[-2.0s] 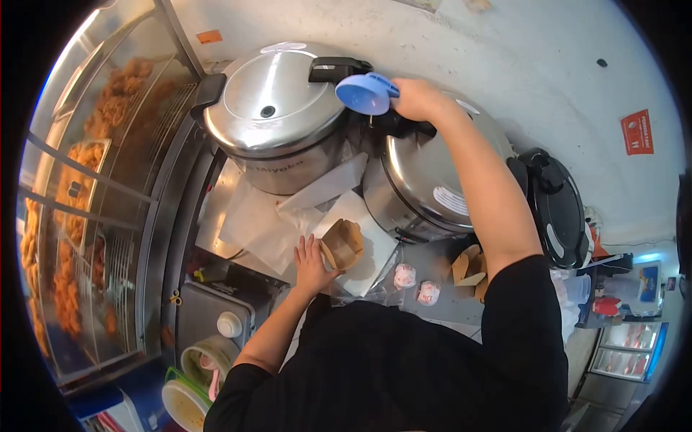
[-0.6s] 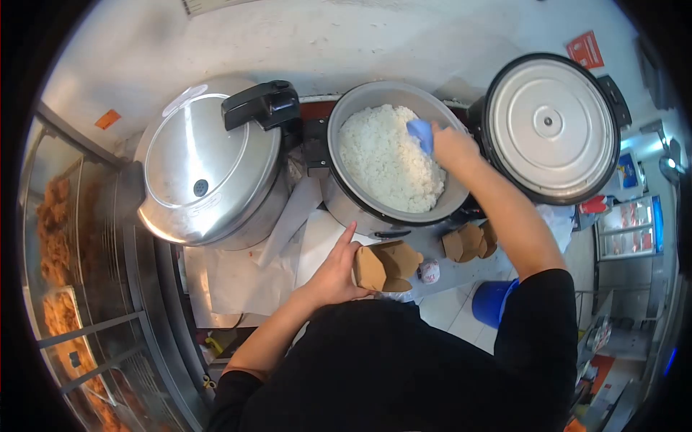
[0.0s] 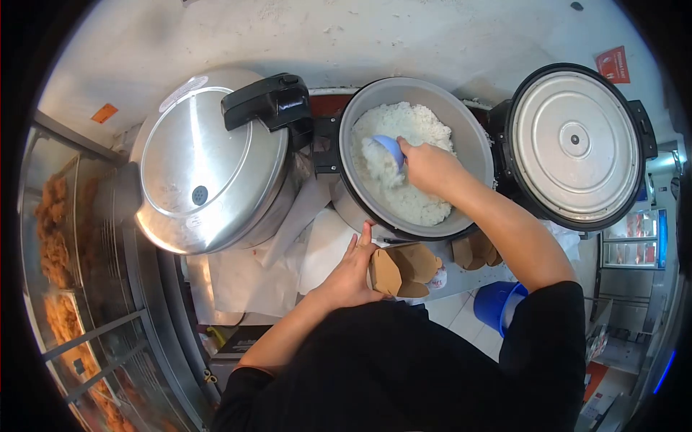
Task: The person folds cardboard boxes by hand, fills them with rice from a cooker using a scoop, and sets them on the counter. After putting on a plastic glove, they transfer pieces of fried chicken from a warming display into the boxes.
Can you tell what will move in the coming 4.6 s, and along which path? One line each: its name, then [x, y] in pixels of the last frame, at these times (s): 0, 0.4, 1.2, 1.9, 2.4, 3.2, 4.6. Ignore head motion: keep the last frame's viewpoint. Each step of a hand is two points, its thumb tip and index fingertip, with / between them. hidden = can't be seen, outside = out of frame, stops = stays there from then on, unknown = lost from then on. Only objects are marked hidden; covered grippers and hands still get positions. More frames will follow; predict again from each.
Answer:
blue plastic rice scoop: [389, 150] [383, 189] [413, 270] [374, 292] [443, 132] [388, 193] [495, 252]
brown cardboard food box: [403, 271] [402, 271] [379, 280] [364, 292] [337, 258] [399, 266] [360, 259]
left hand: [386, 291]/[380, 245] [384, 293]/[377, 244] [381, 302]/[351, 250] [362, 305]/[333, 260] [343, 279]/[313, 250] [386, 283]/[379, 240] [355, 279]/[331, 250]
right hand: [411, 158]/[403, 138] [418, 191]/[398, 175] [456, 285]/[434, 254] [421, 305]/[401, 271] [463, 141]/[457, 122] [414, 189]/[391, 174] [504, 265]/[506, 248]

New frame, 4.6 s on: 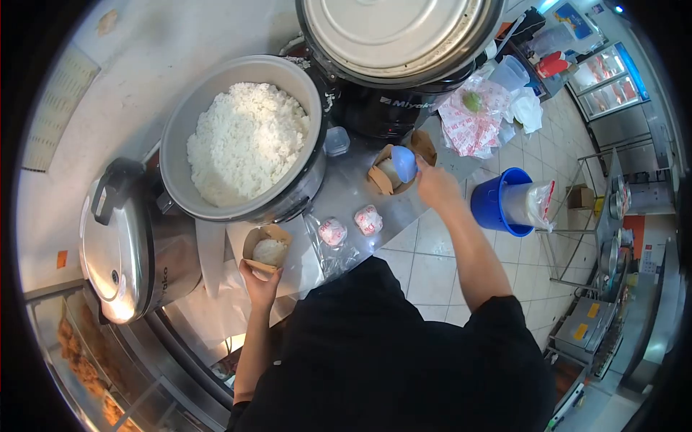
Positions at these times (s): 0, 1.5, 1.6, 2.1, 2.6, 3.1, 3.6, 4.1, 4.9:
blue plastic rice scoop: [404, 163] [233, 102] [213, 117] [235, 171] [439, 138] [430, 149] [421, 147] [408, 147] [441, 126]
brown cardboard food box: [423, 148] [423, 148] [423, 148] [423, 148] [423, 148] [419, 152] [415, 144] [407, 145] [417, 154]
left hand: [280, 268]/[246, 253] [223, 250]/[195, 216] [223, 250]/[195, 216] [221, 251]/[201, 223] [340, 240]/[341, 232] [429, 188]/[432, 173] [426, 175]/[425, 170] [421, 181]/[420, 172] [282, 273]/[282, 269]
right hand: [423, 172]/[418, 152] [233, 108]/[236, 106] [215, 122]/[216, 122] [238, 163]/[236, 164] [461, 151]/[450, 152] [447, 152]/[441, 155] [441, 155]/[435, 139] [421, 157]/[421, 148] [478, 108]/[484, 100]

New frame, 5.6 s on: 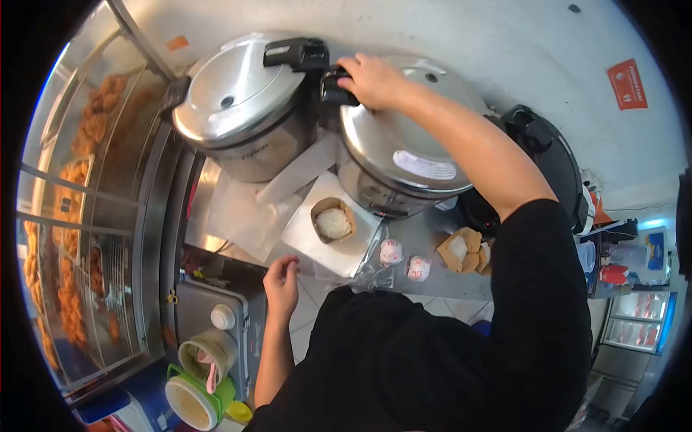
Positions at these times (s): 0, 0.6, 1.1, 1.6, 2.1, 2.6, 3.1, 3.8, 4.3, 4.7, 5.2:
brown cardboard food box: [333, 220] [333, 220] [333, 220] [333, 220] [333, 220] [329, 214] [332, 234] outside outside outside outside
brown cardboard food box: [461, 249] [461, 249] [461, 249] [461, 249] [461, 249] [462, 247] [461, 253] [368, 395] outside outside outside
brown cardboard food box: [484, 257] [484, 257] [485, 255] [503, 293] [503, 264] [495, 256] [496, 256] [383, 403] outside outside outside
left hand: [291, 261]/[293, 257] [391, 264]/[394, 261] [474, 295]/[469, 268] [498, 312]/[490, 274] [448, 264]/[440, 245] [365, 208]/[347, 211] [342, 235]/[334, 237] outside outside outside outside
right hand: [338, 62]/[342, 56] [531, 236]/[520, 244] [498, 256]/[495, 251] [522, 292]/[508, 271] [516, 266]/[504, 257] [478, 252]/[488, 253] [481, 255]/[484, 254] [379, 406]/[383, 398] outside outside outside

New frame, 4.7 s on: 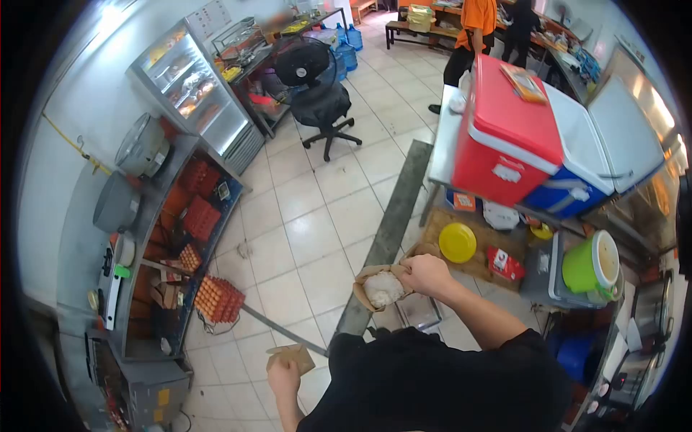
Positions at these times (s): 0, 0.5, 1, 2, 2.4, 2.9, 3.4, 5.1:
brown cardboard food box: [291, 360] [272, 187] [334, 91] [470, 37] [518, 49] [575, 77] [585, 83] hidden
brown cardboard food box: [382, 287] [340, 146] [381, 75] [503, 55] [546, 66] [580, 90] [588, 92] [588, 92]
brown cardboard food box: [474, 244] [375, 128] [409, 68] [520, 63] [556, 74] [588, 99] stops
left hand: [290, 356]/[286, 355] [277, 178]/[275, 178] [336, 80]/[335, 82] [474, 33]/[471, 33] [522, 48]/[520, 48] [577, 77]/[575, 77] [585, 82]/[587, 82] [615, 131]/[615, 135]
right hand: [407, 272]/[412, 272] [356, 127]/[362, 132] [396, 64]/[398, 67] [513, 52]/[514, 56] [551, 64]/[552, 67] [585, 89]/[585, 92] [606, 112]/[608, 115] [582, 102]/[583, 107]

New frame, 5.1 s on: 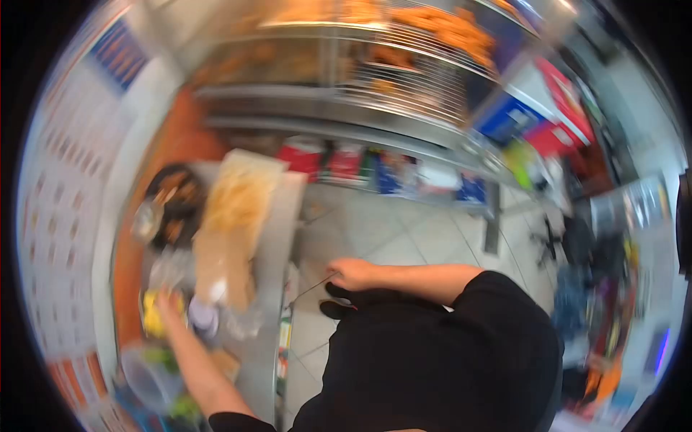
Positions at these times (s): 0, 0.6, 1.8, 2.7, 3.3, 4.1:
left hand: [167, 280]/[168, 276] [366, 295]/[361, 294] [408, 261]/[399, 263] [337, 253]/[330, 255] [326, 254]/[320, 257] [391, 211]/[383, 216]
right hand: [337, 286]/[332, 277] [487, 144]/[485, 134] [454, 110]/[457, 103] [470, 94]/[464, 94] [475, 95]/[469, 93] [477, 90]/[475, 91]

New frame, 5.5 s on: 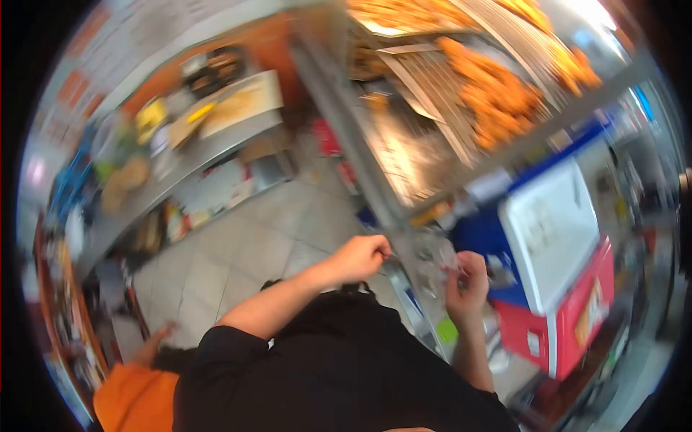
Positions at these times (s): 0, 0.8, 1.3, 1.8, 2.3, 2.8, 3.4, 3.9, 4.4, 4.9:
clear plastic glove: [436, 262] [132, 320] [109, 297] [96, 297] [85, 289] [80, 280] [65, 287] [64, 272] [44, 236] [64, 223]
left hand: [381, 253]/[391, 246] [128, 316]/[131, 319] [102, 290]/[104, 288] [95, 296]/[97, 295] [87, 290]/[88, 288] [80, 275]/[82, 276] [65, 287]/[66, 286] [61, 274]/[63, 278] unknown
right hand: [449, 270]/[452, 258] [116, 293]/[105, 293] [105, 297]/[110, 288] [94, 296]/[95, 284] [85, 294]/[86, 286] [80, 281]/[83, 279] [65, 292]/[67, 287] [64, 269]/[67, 266] [36, 217]/[38, 226] [60, 224]/[57, 224]

